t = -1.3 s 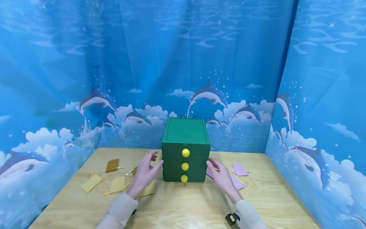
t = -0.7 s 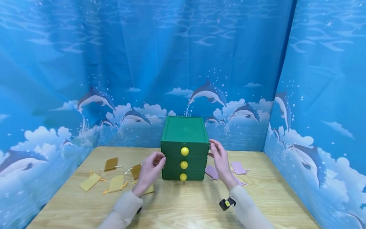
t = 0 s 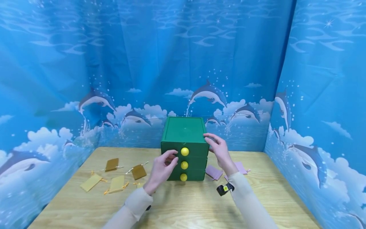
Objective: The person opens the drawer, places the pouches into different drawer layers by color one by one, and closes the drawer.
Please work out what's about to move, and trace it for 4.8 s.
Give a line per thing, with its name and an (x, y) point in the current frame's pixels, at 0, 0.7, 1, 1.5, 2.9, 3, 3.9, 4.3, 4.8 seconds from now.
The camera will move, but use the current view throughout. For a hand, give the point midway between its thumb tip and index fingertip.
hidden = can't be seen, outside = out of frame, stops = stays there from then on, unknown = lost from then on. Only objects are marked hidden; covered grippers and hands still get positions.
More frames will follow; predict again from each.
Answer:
green drawer with yellow knob: (185, 150) (185, 150) (185, 151) (185, 151) (185, 156) (185, 157) (185, 158) stops
left hand: (178, 156) (187, 152) (187, 153) (187, 154) (187, 164) (187, 165) (187, 170) stops

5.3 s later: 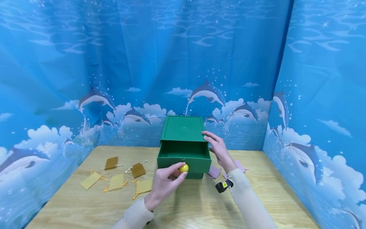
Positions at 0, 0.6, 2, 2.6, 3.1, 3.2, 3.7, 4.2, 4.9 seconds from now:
yellow drawstring pouch: (144, 186) (144, 186) (144, 186) (144, 186) (144, 186) (144, 186) (145, 187) (144, 186) (146, 177)
left hand: (185, 170) (169, 166) (149, 161) (150, 167) (146, 179) (144, 180) (140, 185) (141, 187) (142, 173)

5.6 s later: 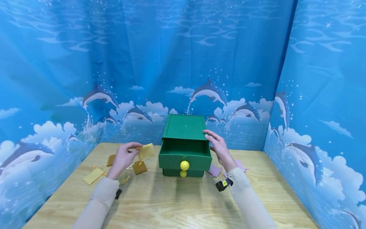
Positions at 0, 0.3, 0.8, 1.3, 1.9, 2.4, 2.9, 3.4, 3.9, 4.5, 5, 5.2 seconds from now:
yellow drawstring pouch: (146, 151) (146, 143) (150, 134) (162, 134) (181, 137) (190, 144) (194, 148) (195, 150) (194, 151) (196, 154) stops
left hand: (140, 148) (139, 141) (142, 133) (153, 131) (172, 136) (182, 141) (188, 143) (191, 145) (191, 144) (186, 140) (174, 139) (170, 139)

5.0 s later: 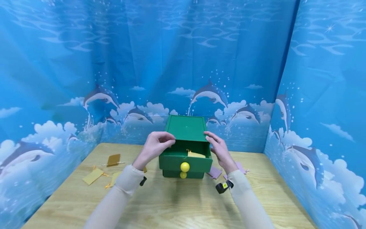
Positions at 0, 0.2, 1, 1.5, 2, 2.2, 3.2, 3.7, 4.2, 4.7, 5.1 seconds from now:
yellow drawstring pouch: (116, 177) (116, 177) (116, 177) (116, 177) (116, 177) (116, 177) (116, 177) (119, 180) (121, 182) (122, 182) (126, 175)
left hand: (175, 140) (171, 140) (149, 145) (138, 155) (129, 163) (126, 167) (120, 176) (121, 179) (121, 182) (123, 179) (128, 171)

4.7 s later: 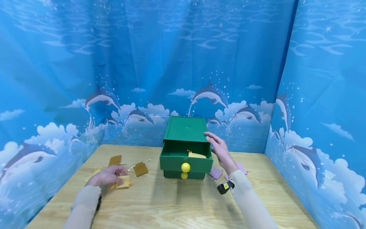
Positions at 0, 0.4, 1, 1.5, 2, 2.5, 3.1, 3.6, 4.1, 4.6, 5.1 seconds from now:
yellow drawstring pouch: (123, 182) (128, 175) (133, 164) (139, 158) (145, 150) (148, 144) (152, 139) (160, 138) (170, 142) (177, 147) (182, 149)
left hand: (124, 180) (129, 172) (133, 161) (139, 155) (144, 147) (145, 141) (147, 135) (155, 134) (164, 137) (172, 142) (178, 144)

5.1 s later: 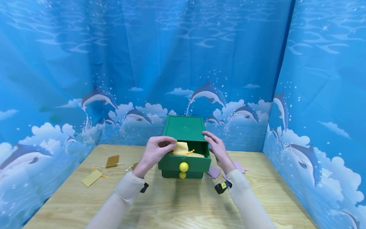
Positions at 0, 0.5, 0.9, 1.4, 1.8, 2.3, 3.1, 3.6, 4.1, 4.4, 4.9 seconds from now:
left hand: (176, 144) (178, 146) (178, 145) (176, 143) (172, 140) (159, 139) (145, 150) (138, 157) (133, 161) (130, 162) (123, 168)

